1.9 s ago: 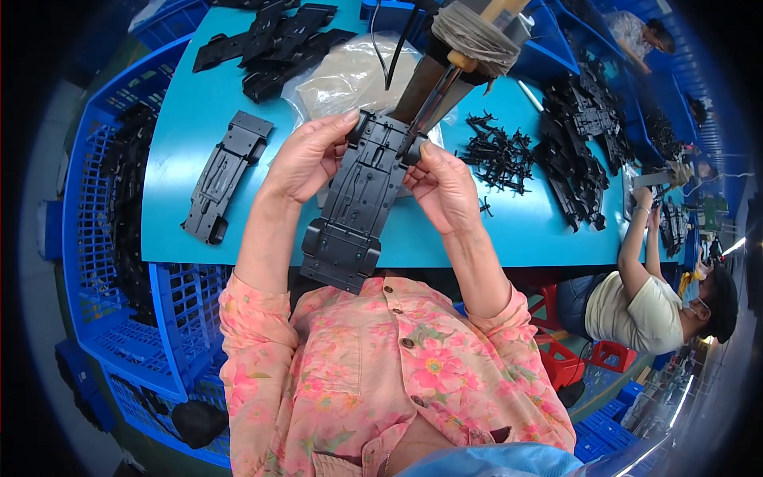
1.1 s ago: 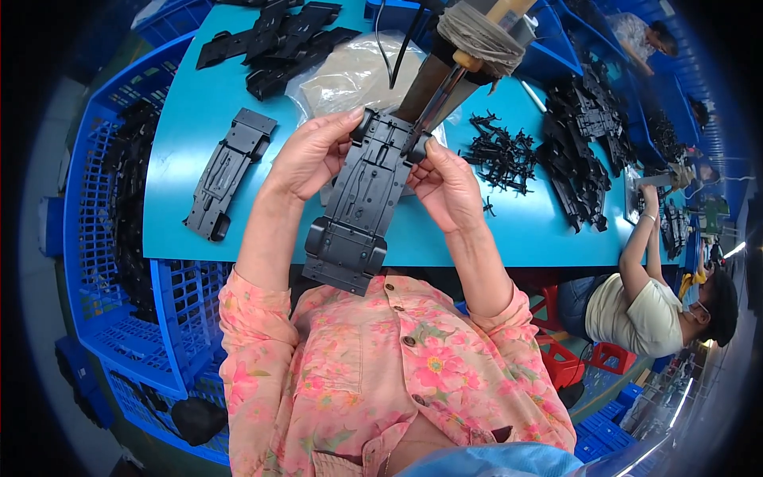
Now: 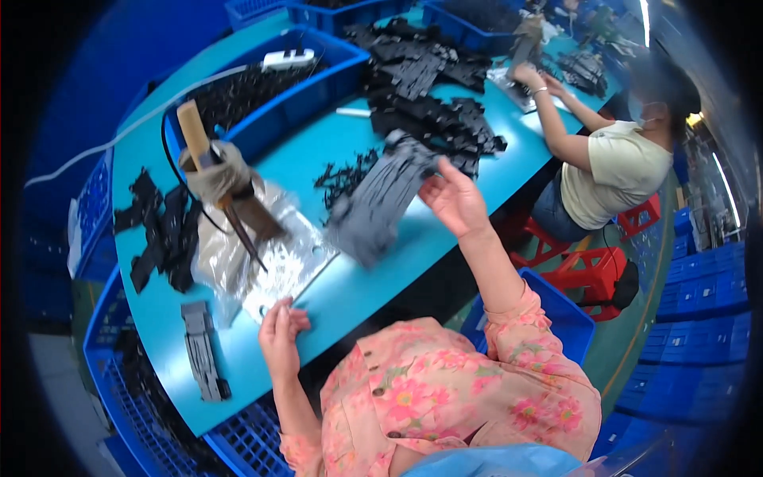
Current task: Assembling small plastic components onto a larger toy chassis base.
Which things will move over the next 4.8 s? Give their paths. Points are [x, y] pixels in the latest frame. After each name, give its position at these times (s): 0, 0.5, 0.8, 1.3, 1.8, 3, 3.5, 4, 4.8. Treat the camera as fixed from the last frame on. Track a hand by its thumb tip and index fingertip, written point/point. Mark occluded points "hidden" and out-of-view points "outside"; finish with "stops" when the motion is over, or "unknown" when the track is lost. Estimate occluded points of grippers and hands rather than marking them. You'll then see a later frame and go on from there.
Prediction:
black toy car chassis: [381, 198] [415, 106] hidden hidden hidden hidden hidden hidden hidden
black toy car chassis: [145, 265] [145, 265] [145, 265] [145, 265] [156, 260] [165, 325] [165, 325] [165, 325] hidden
black toy car chassis: [129, 217] [129, 217] [129, 217] [129, 217] [129, 217] [130, 216] [128, 229] [142, 242] [165, 290]
black toy car chassis: [147, 194] [147, 194] [147, 194] [147, 194] [147, 194] [147, 194] [147, 197] [134, 200] [195, 295]
left hand: [280, 309]/[288, 298] [282, 306]/[288, 297] [303, 301]/[310, 290] [213, 319]/[220, 307] [156, 243]/[149, 245] [154, 211]/[159, 189] [146, 213]/[146, 192] [125, 227]/[126, 199] [178, 324]/[176, 303]
right hand: [444, 164]/[430, 164] [437, 136]/[425, 131] [399, 252]/[394, 221] [400, 248]/[392, 224] unknown

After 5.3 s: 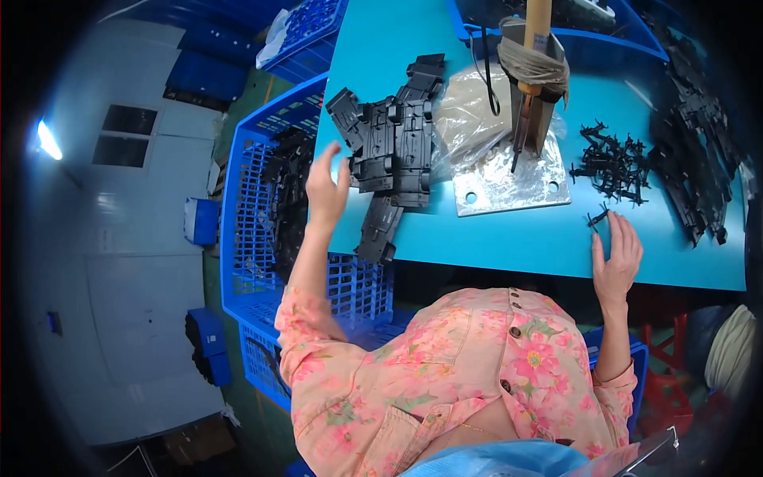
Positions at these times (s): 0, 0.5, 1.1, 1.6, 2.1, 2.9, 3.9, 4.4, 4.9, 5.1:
black toy car chassis: [349, 122] [359, 110] [293, 148] [431, 246] [474, 251] [483, 275] [471, 245] [485, 246] [499, 258] [507, 260]
small black plastic axle piece: [597, 217] [597, 217] [597, 217] [597, 217] [597, 217] [597, 217] [618, 209] [589, 228] [579, 227] [577, 218]
left hand: [348, 164]/[336, 145] [347, 116]/[343, 121] [287, 165]/[287, 153] [410, 261]/[413, 248] [449, 257]/[454, 244] [463, 244]/[500, 248] [439, 216]/[475, 205] [444, 213]/[495, 209] [482, 218]/[519, 220] [490, 216]/[525, 221]
right hand: [601, 238]/[614, 214] [604, 239]/[615, 217] [603, 239]/[612, 222] [615, 238]/[622, 221] [525, 264]/[521, 242] [534, 252]/[522, 232] [622, 220]/[628, 209] [605, 218]/[608, 207] [591, 234]/[588, 221] [587, 232]/[584, 219]

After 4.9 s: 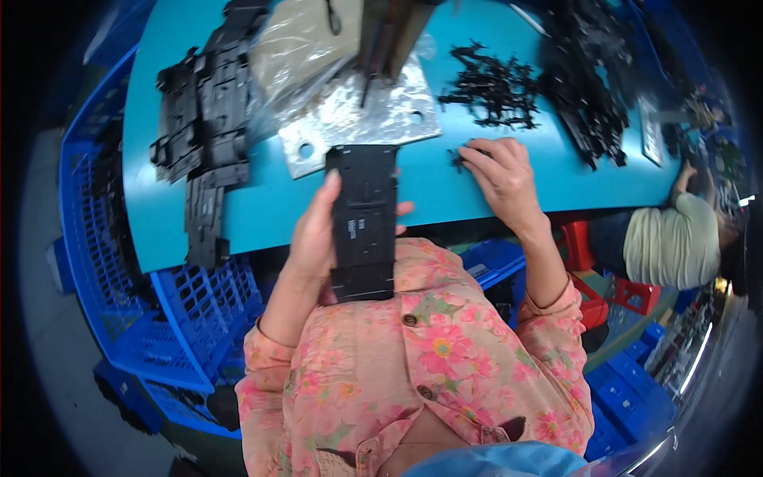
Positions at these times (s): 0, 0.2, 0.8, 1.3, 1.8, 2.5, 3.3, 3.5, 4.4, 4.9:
black toy car chassis: [362, 222] [375, 219] [384, 225] [386, 225] [374, 225] [389, 227] stops
small black plastic axle piece: [460, 160] [460, 151] [384, 177] [388, 177] [494, 159] [407, 171] [387, 181] [390, 178] [391, 180] [392, 186]
left hand: [328, 170]/[379, 163] [340, 166]/[388, 162] [346, 170]/[398, 167] [355, 170]/[388, 159] [341, 173]/[389, 171] [361, 174]/[399, 167] [358, 177]/[387, 165] stops
right hand: [475, 165]/[471, 151] [473, 166]/[470, 151] [407, 188]/[402, 171] [415, 181]/[410, 164] [505, 161]/[503, 143] [433, 178]/[423, 158] [407, 185]/[400, 168] [410, 182]/[404, 168] [410, 186]/[406, 169] [413, 188]/[408, 173]

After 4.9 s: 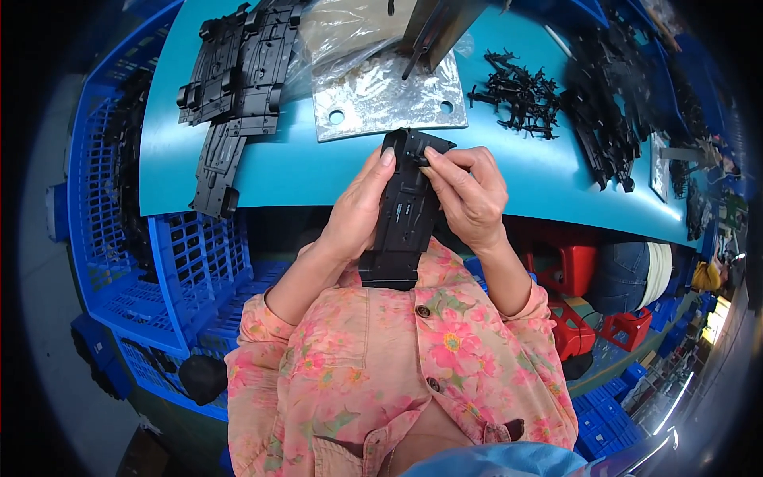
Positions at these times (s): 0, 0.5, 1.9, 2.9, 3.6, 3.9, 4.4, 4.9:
black toy car chassis: [403, 210] [401, 210] [391, 214] [323, 219] [300, 203] [371, 194] [381, 200] [408, 186]
left hand: [385, 151]/[415, 144] [388, 154]/[409, 143] [388, 147]/[396, 148] [304, 146]/[331, 138] [294, 132]/[273, 118] [350, 183]/[344, 132] [352, 132]/[350, 117] [377, 115]/[389, 118]
right hand: [432, 170]/[433, 152] [427, 171]/[430, 156] [442, 172]/[435, 146] [362, 179]/[358, 171] [342, 183]/[353, 170] [360, 185]/[369, 139] [429, 133]/[399, 131] [451, 120]/[431, 126]

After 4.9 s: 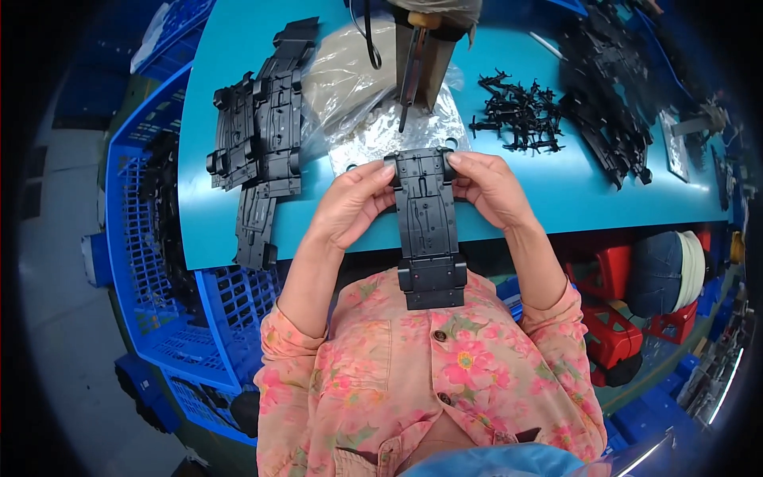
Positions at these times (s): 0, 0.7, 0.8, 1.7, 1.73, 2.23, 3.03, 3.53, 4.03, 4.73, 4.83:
black toy car chassis: [427, 227] [423, 218] [424, 218] [424, 216] [423, 217] [425, 216] [425, 217] [425, 217] [429, 218] [401, 215] [392, 215]
left hand: [388, 165]/[401, 165] [385, 148]/[400, 148] [385, 147]/[401, 146] [382, 145]/[399, 143] [382, 145]/[399, 144] [382, 147]/[400, 144] [381, 146]/[402, 145] [384, 147]/[403, 145] [387, 150]/[404, 147] [360, 149]/[377, 148] [353, 145]/[371, 146]
right hand: [456, 157]/[440, 166] [467, 146]/[450, 152] [469, 147]/[448, 150] [471, 142]/[454, 153] [471, 142]/[454, 153] [471, 147]/[450, 148] [472, 145]/[454, 154] [472, 145]/[456, 152] [473, 148]/[456, 153] [442, 145]/[423, 149] [436, 146]/[418, 150]

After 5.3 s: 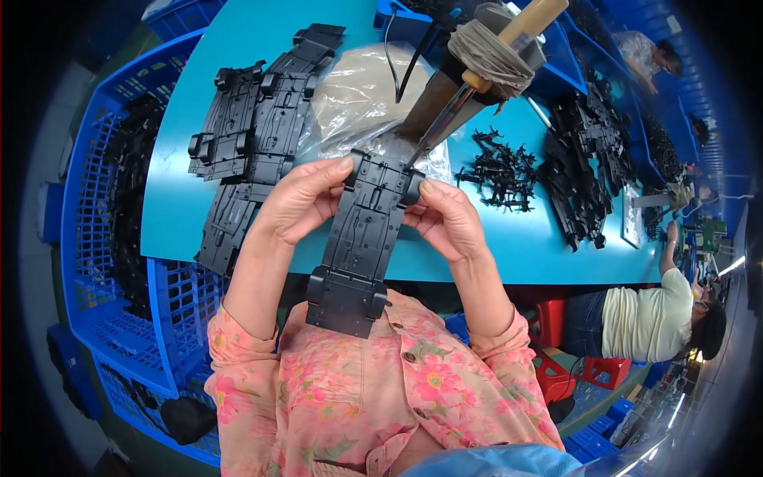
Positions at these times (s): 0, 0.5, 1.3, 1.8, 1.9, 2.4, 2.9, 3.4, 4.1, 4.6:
black toy car chassis: [362, 242] [359, 240] [359, 240] [361, 240] [361, 241] [371, 238] [407, 223] stops
left hand: [346, 158]/[357, 165] [347, 156]/[358, 163] [346, 155]/[356, 166] [348, 156]/[357, 166] [347, 156]/[357, 166] [359, 163]/[369, 170] [392, 151]/[401, 156] [400, 146]/[407, 153] stops
right hand: [427, 186]/[409, 188] [427, 187]/[408, 188] [429, 187]/[410, 193] [430, 188]/[408, 190] [430, 188]/[408, 190] [430, 187]/[417, 191] [463, 169]/[454, 175] [475, 170]/[454, 170] stops

